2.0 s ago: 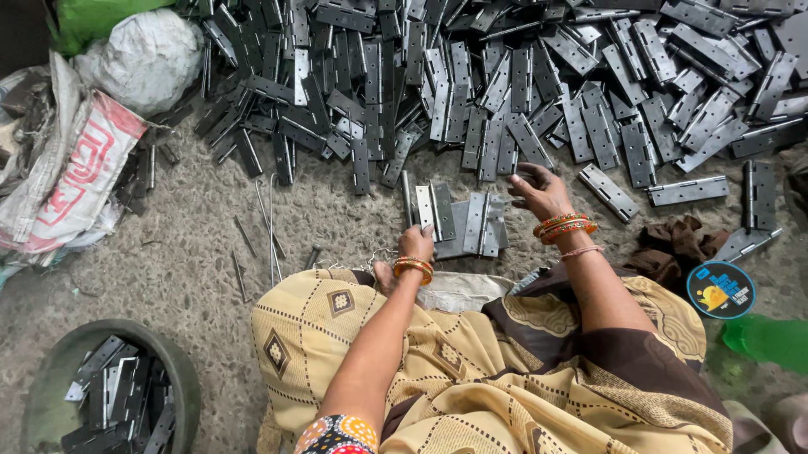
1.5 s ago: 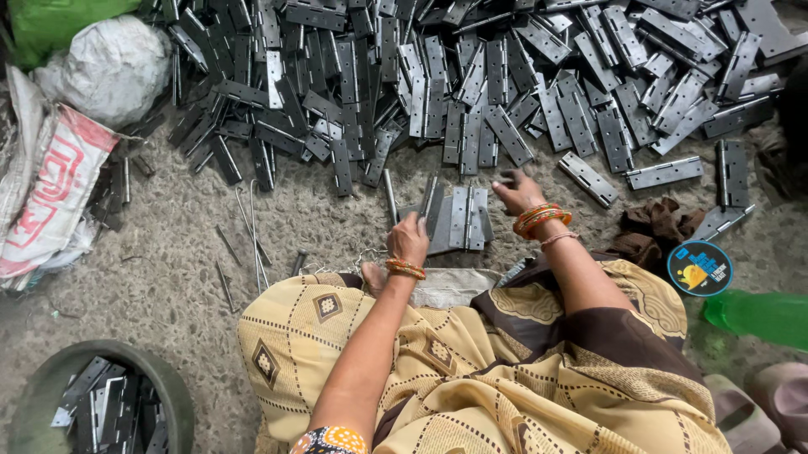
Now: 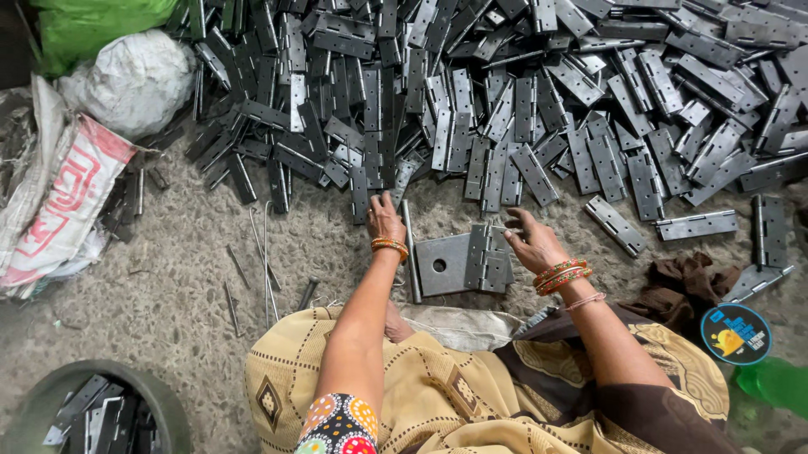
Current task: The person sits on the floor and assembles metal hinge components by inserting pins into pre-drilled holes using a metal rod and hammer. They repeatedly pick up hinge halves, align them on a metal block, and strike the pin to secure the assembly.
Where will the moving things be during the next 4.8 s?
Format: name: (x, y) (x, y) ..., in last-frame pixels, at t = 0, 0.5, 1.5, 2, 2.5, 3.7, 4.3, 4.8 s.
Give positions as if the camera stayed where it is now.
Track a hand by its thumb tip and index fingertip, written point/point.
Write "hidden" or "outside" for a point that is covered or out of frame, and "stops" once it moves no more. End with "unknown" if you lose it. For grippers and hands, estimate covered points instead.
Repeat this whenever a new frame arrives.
stack of open metal hinges: (487, 257) (487, 257) (487, 257) (487, 257) (487, 232) (487, 216) (492, 230) (479, 238)
metal hinge: (403, 179) (396, 191) (404, 207) (426, 240) (436, 221) hidden hidden hidden
left hand: (396, 218)/(386, 194) (393, 223)/(379, 202) (403, 214)/(406, 210) (425, 253)/(418, 246) (433, 237)/(425, 230) (491, 234)/(488, 218) (476, 253)/(478, 243) (464, 253)/(473, 250)
right hand: (507, 233)/(510, 210) (507, 230)/(511, 208) (502, 243)/(503, 224) (500, 251)/(503, 235) (479, 255)/(481, 243) (477, 236)/(486, 225) (489, 239)/(492, 230) (488, 241)/(487, 233)

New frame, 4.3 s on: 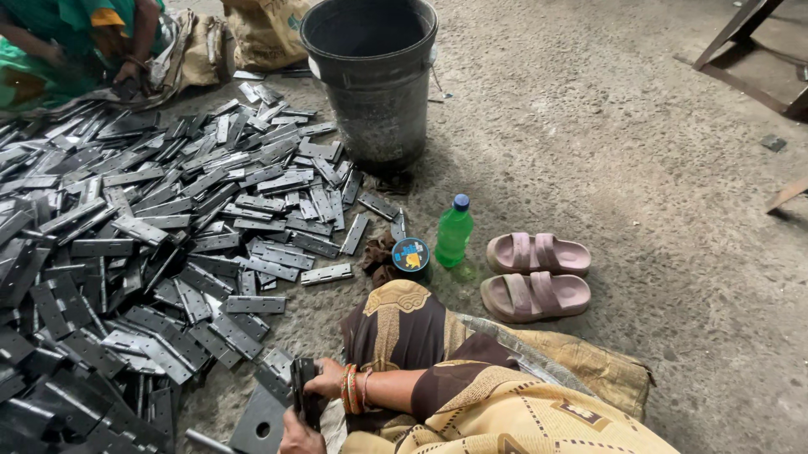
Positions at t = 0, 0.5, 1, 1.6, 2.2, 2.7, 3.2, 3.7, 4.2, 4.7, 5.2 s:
metal rod: (217, 445) (217, 445) (217, 445) (217, 445) (217, 445) (217, 445) (217, 445) (217, 445) (217, 445) outside outside
stack of open metal hinges: (293, 382) (290, 401) (280, 398) (272, 393) (280, 393) (273, 401) (264, 408) (269, 411) (277, 408) (267, 412) (266, 417)
left hand: (304, 410)/(297, 402) (297, 422)/(301, 410) (283, 421)/(274, 429) (298, 411)/(270, 408) (294, 408)/(261, 409) (285, 408)/(267, 405) (267, 424)/(246, 417) (264, 439)/(243, 421) outside outside outside
right hand: (300, 389)/(295, 381) (301, 391)/(295, 387) (291, 361)/(301, 356) (272, 393)/(290, 357) (278, 393)/(286, 361) (279, 401)/(281, 371) (279, 412)/(267, 391) (280, 418)/(263, 408) (279, 421)/(270, 414) (267, 426)/(258, 417) (267, 430)/(259, 421)

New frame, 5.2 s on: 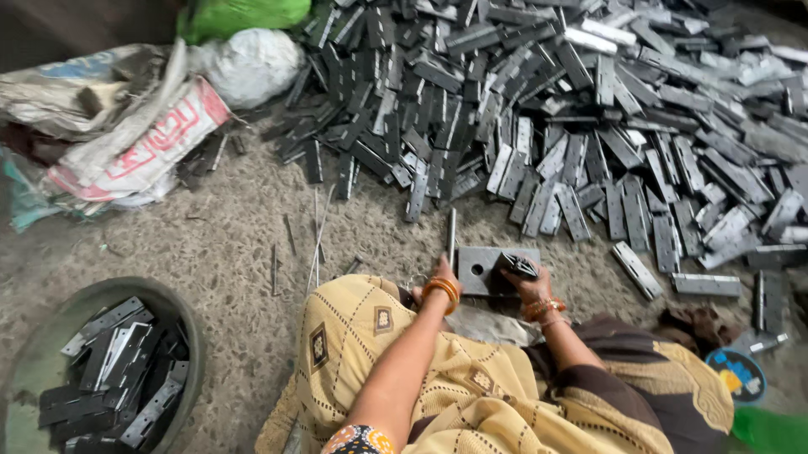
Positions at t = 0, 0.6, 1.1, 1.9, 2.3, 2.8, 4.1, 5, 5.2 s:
metal rod: (452, 246) (460, 238) (519, 267) (524, 250) (507, 231) (537, 261) (507, 163) (502, 172) (500, 221)
left hand: (452, 276)/(440, 255) (459, 249)/(456, 256) (503, 291)/(496, 281) (516, 274)/(511, 263) (493, 261)/(492, 252) (513, 279)/(505, 263) (498, 236)/(499, 217) (497, 248)/(495, 227) (513, 263)/(511, 242)

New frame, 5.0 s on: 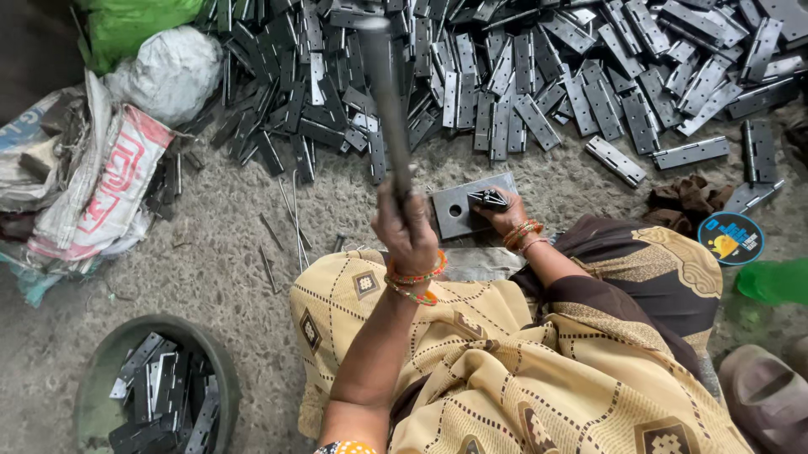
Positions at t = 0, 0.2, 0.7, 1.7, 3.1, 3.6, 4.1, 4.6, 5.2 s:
metal rod: (390, 120) (411, 169) (428, 166) (420, 155) (477, 193) (465, 203) (476, 203) (474, 196) (466, 187)
left hand: (415, 196)/(410, 175) (440, 204)/(436, 185) (428, 208)/(426, 198) (424, 211)/(419, 195) (463, 233)/(454, 227) (457, 231)/(453, 237) (467, 236)/(458, 235) (459, 236)/(452, 228) (453, 230)/(448, 221)

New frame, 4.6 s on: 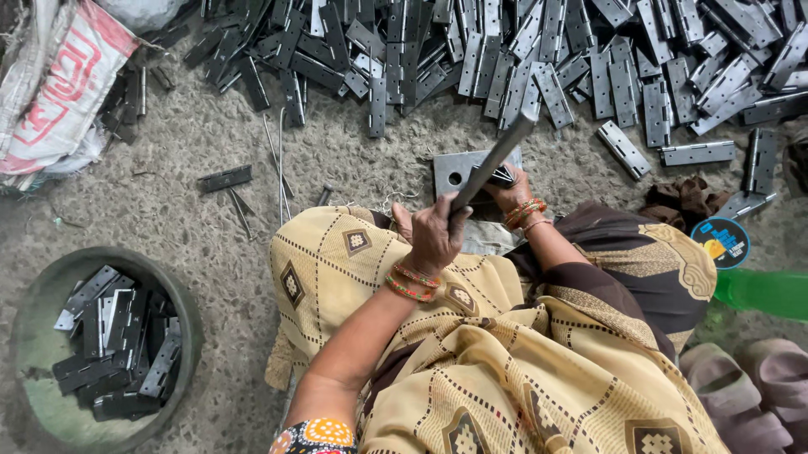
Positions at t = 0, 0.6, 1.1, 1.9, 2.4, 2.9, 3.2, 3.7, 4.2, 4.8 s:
metal rod: (489, 166) (482, 155) (479, 151) (475, 173) (424, 160) (415, 166) stops
stack of open metal hinges: (495, 177) (492, 174) (490, 170) (488, 175) (514, 177) (530, 187) (531, 186) (519, 183) (476, 204) (202, 247)
left hand: (468, 206)/(461, 196) (463, 198)/(457, 188) (456, 198)/(452, 196) (461, 203)/(448, 207) (428, 179)/(426, 193) (455, 208)/(451, 200) (481, 210)/(469, 196) (509, 229)/(488, 200) (470, 264)/(471, 251) (209, 274)/(216, 293)
right hand: (480, 181)/(482, 168) (477, 181)/(479, 168) (477, 181)/(480, 171) (477, 185)/(482, 170) (497, 186)/(501, 176) (522, 171)/(521, 171) (518, 174)/(514, 179) (503, 189)/(500, 192) (450, 237)/(452, 225) (472, 231)/(463, 201)

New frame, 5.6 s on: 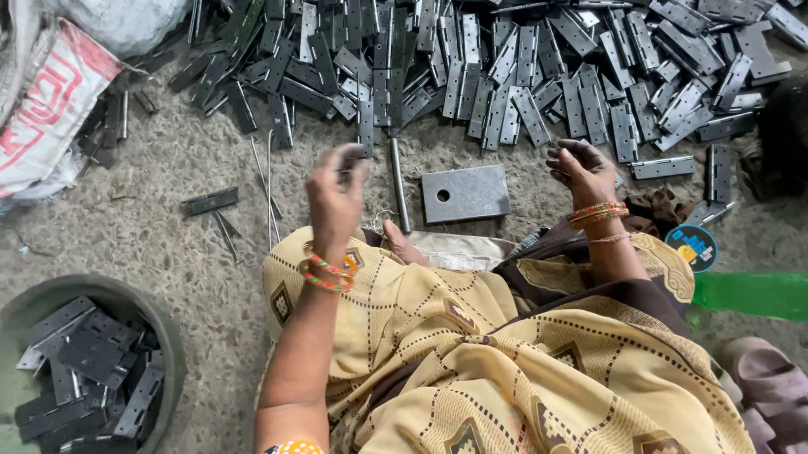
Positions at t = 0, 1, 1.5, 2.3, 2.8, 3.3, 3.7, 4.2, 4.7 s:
shiny metal hinge: (452, 88) (458, 79) (449, 102) (549, 153) (540, 155) (544, 149) (546, 137) (550, 123) (531, 125)
metal hinge: hidden hidden hidden hidden (388, 71) (458, 91) hidden hidden hidden
left hand: (364, 164)/(360, 153) (458, 103)/(440, 96) (438, 119)/(437, 118) (435, 102)/(422, 96) (406, 98)/(395, 86) (454, 97)/(454, 92) (493, 97)/(493, 95) (386, 40)/(368, 36) (403, 38)/(377, 46)
right hand: (565, 152)/(561, 144) (545, 142)/(546, 131) (531, 149)/(532, 139) (539, 148)/(541, 152) (537, 151)/(540, 150) (549, 129)/(541, 137) (547, 127)/(546, 126) (555, 107)/(550, 112) (524, 114)/(526, 114)

